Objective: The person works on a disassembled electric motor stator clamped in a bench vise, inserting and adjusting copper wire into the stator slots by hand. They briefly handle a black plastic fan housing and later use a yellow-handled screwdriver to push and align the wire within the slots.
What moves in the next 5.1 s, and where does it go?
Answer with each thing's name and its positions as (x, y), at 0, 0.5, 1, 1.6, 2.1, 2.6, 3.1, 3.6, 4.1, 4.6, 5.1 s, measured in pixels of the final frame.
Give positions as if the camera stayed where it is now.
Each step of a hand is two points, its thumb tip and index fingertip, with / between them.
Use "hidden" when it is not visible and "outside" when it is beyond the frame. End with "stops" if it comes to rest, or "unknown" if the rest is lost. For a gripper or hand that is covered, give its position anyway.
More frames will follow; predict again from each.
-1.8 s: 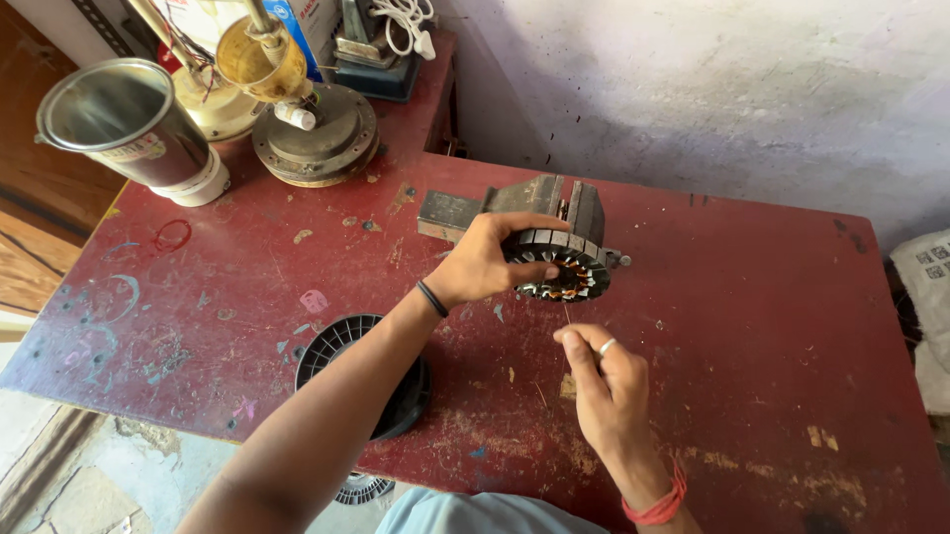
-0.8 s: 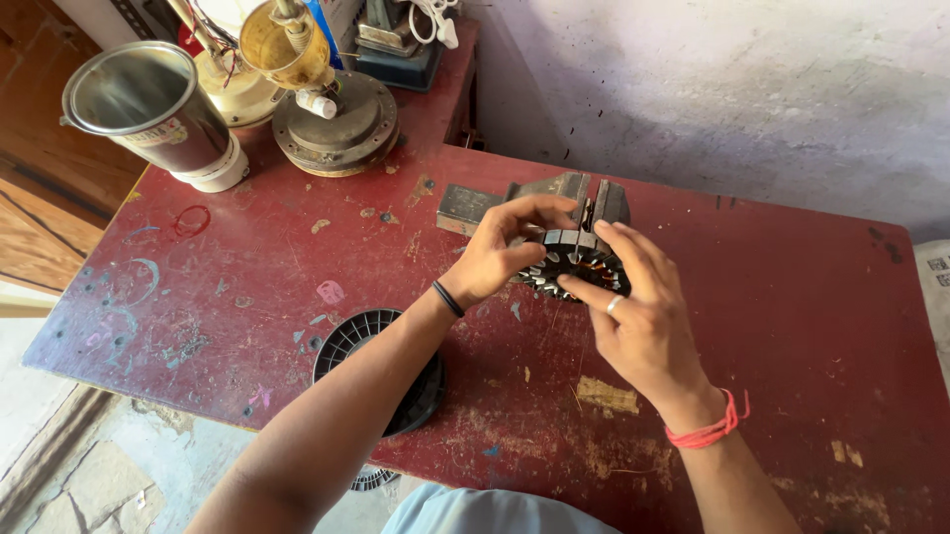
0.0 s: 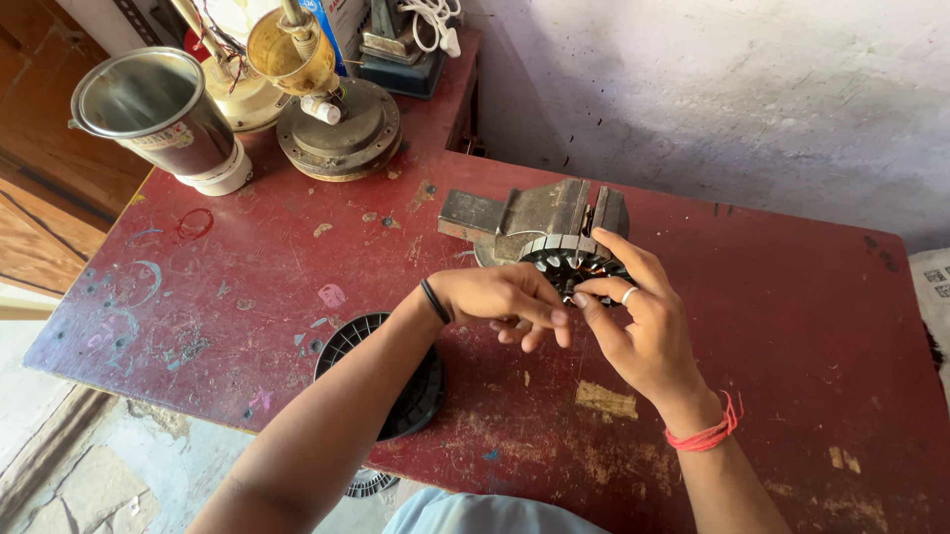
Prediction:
thin copper wire: (570, 307) (581, 274) (583, 276) (581, 268) (588, 264) (588, 268) (591, 269) (586, 270) (576, 347) (574, 354) (578, 278)
left hand: (565, 320)/(565, 342) (571, 269)/(583, 284) (579, 273)/(570, 287) (581, 257)/(567, 289) (585, 255)/(570, 279) (583, 261)/(571, 283) (591, 261)/(576, 278) (581, 262)/(572, 282) (574, 261)/(559, 282) (573, 269)/(562, 291) (575, 290)/(562, 299)
right hand: (580, 298)/(582, 291) (598, 278)/(610, 256) (593, 279)/(593, 254) (589, 281)/(596, 244) (602, 274)/(607, 241) (598, 270)/(601, 238) (601, 267)/(593, 236) (593, 272)/(598, 232) (582, 272)/(584, 235) (585, 274)/(581, 249) (593, 281)/(584, 252)

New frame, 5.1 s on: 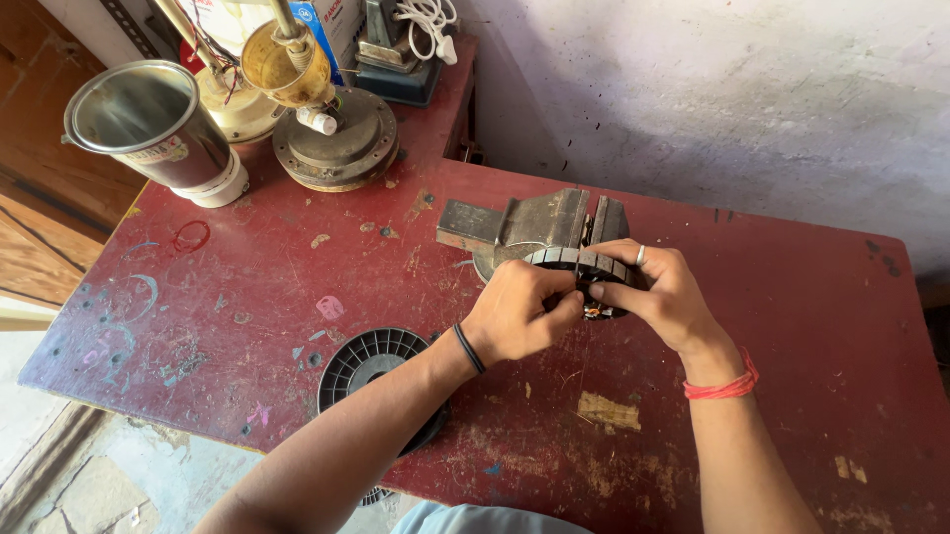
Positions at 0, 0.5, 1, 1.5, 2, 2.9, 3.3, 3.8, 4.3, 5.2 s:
thin copper wire: (579, 289) (577, 293) (579, 308) (584, 316) (581, 312) (581, 335) (572, 328) (570, 350) (553, 350) (545, 355)
left hand: (576, 301)/(564, 310) (571, 301)/(553, 313) (571, 319)/(557, 327) (585, 330)/(553, 343) (581, 329)/(545, 337) (582, 395)/(556, 406) (571, 407)/(543, 412) (557, 288)/(569, 218) (582, 291)/(589, 237) (589, 289)/(589, 242)
right hand: (594, 291)/(585, 261) (593, 288)/(588, 261) (587, 293)/(590, 260) (590, 295)/(591, 262) (590, 291)/(591, 263) (633, 302)/(630, 296) (576, 308)/(573, 301) (577, 315)/(576, 307) (550, 382)/(546, 381) (537, 397)/(531, 392)

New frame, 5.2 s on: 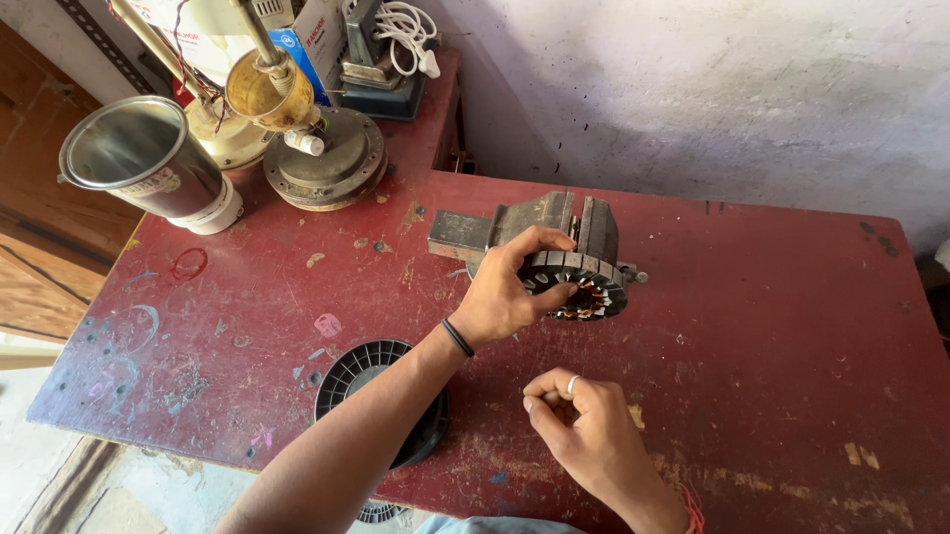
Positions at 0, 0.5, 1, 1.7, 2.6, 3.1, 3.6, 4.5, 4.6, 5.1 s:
thin copper wire: (536, 360) (533, 363) (529, 382) (536, 363) (580, 312) (586, 335) (564, 286) (572, 313) (573, 318) (557, 323)
left hand: (573, 292)/(570, 245) (520, 290)/(500, 313) (540, 374)/(539, 381) (537, 403)/(536, 409) (564, 273)/(546, 269) (564, 267)/(540, 259) (558, 272)/(543, 257) (564, 299)/(547, 288) (559, 306)/(545, 293) (554, 327)/(528, 315)
right hand: (530, 402)/(524, 398) (528, 418)/(525, 417) (553, 432)/(540, 423) (561, 327)/(553, 306) (583, 294)/(589, 284) (572, 301)/(575, 251) (573, 291)/(580, 236) (574, 295)/(565, 267) (571, 301)/(566, 267) (565, 305)/(566, 263)

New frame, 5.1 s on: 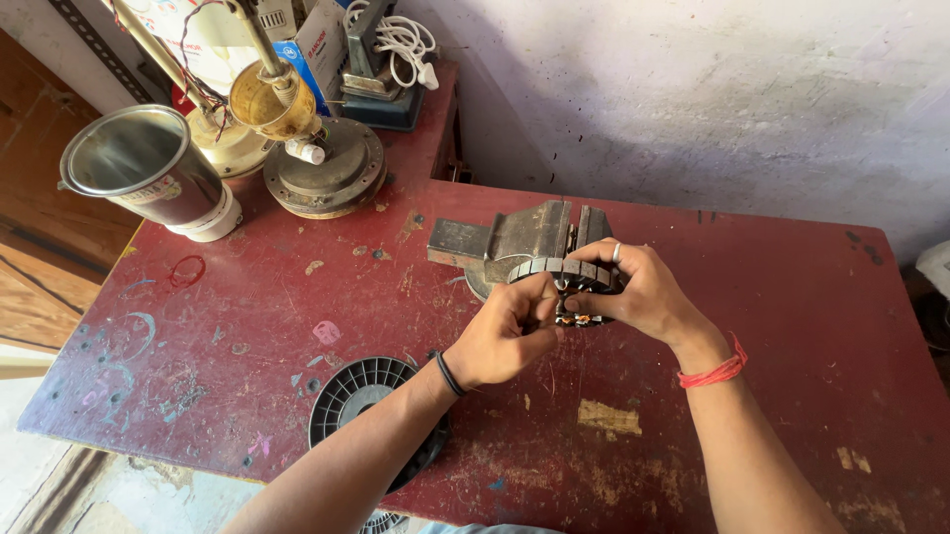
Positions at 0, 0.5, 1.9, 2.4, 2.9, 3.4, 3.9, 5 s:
thin copper wire: (558, 329) (568, 330) (574, 335) (579, 347) (583, 363) (579, 357) (564, 344) (568, 356)
left hand: (555, 333)/(530, 321) (557, 363)/(526, 346) (556, 377)/(534, 364) (559, 397)/(534, 381) (563, 418)/(537, 399) (565, 421)/(553, 411) (562, 301)/(555, 318) (565, 400)/(572, 396)
right hand: (565, 311)/(566, 271) (565, 307)/(571, 274) (572, 307)/(572, 275) (573, 305)/(569, 276) (570, 302)/(570, 280) (551, 320)/(550, 305) (566, 366)/(573, 361) (561, 324)/(562, 310)

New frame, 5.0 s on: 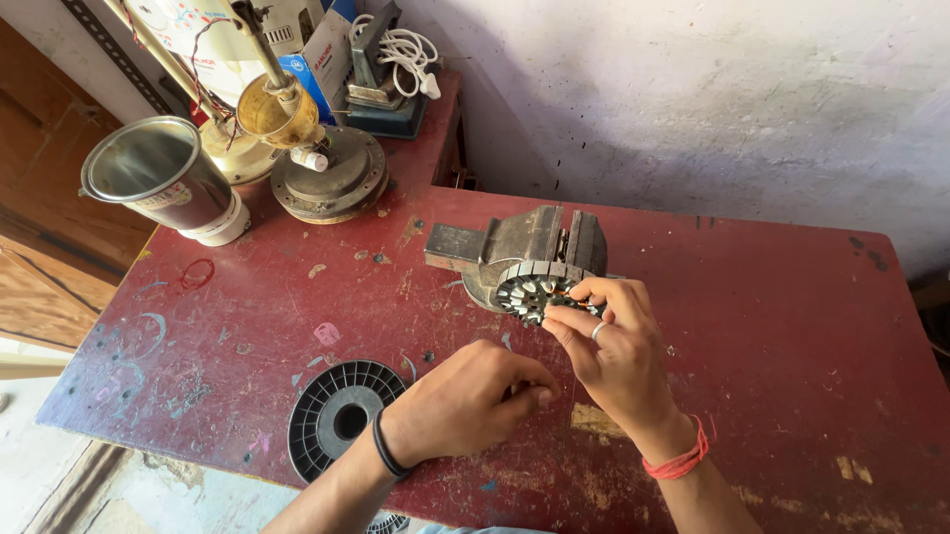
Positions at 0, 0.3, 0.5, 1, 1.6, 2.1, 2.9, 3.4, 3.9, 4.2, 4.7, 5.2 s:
thin copper wire: (552, 356) (555, 318) (553, 302) (564, 285) (560, 287) (554, 292) (548, 317) (556, 332) (552, 346) (555, 360) (537, 385) (547, 379)
left hand: (546, 398)/(554, 395) (542, 312)/(536, 341) (540, 285)/(543, 320) (552, 271)/(558, 308) (552, 278)/(562, 305) (554, 290)/(557, 309) (547, 320)/(552, 333) (557, 342)/(562, 348) (541, 365)/(552, 361) (543, 403)/(558, 403) (515, 357)/(519, 368) (559, 239)/(553, 223)
right hand: (547, 324)/(548, 311) (569, 312)/(568, 306) (568, 309)/(576, 296) (578, 281)/(594, 262) (569, 289)/(573, 253) (560, 295)/(560, 260) (555, 309)/(561, 275) (564, 303)/(564, 278) (560, 299)/(561, 277) (561, 301)/(562, 281) (560, 298)/(569, 271) (557, 318)/(557, 317)

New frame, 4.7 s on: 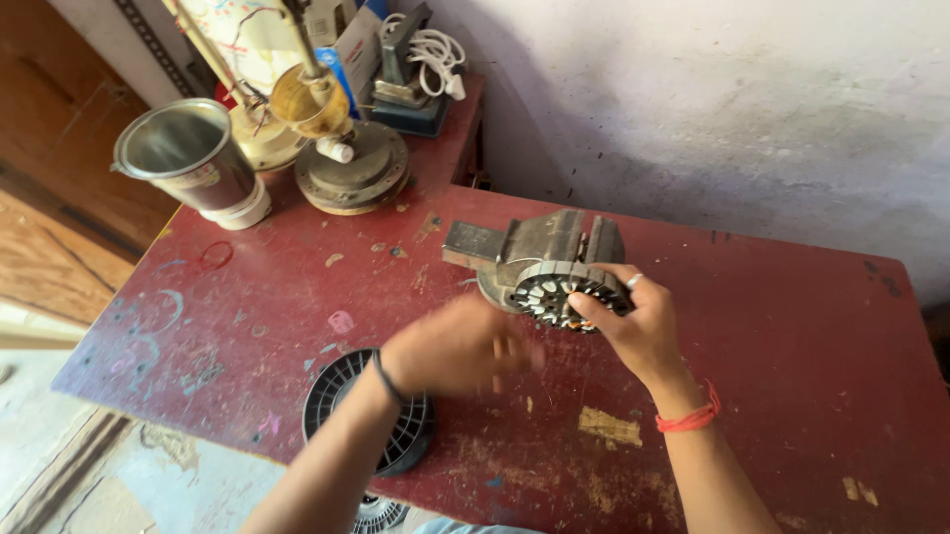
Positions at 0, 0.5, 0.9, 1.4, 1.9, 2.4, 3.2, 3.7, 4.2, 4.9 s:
thin copper wire: (552, 383) (562, 377) (555, 378) (554, 387) (545, 369) (541, 376) (538, 368) (525, 394) (525, 395) (583, 308)
left hand: (532, 353)/(535, 365) (583, 240)/(577, 225) (592, 283)/(594, 270) (588, 290)/(598, 272) (572, 299)/(598, 271) (559, 295)/(596, 271) (554, 267)/(565, 262) (539, 347)/(525, 357) (538, 389)/(531, 395) (565, 290)/(580, 302)
right hand: (577, 299)/(587, 275) (574, 319)/(573, 318) (571, 336)/(565, 333) (558, 324)/(547, 319) (534, 427)/(526, 427) (517, 448)/(516, 431) (499, 459)/(506, 470) (481, 494)/(490, 501) (589, 389)/(585, 369) (593, 305)/(589, 301)

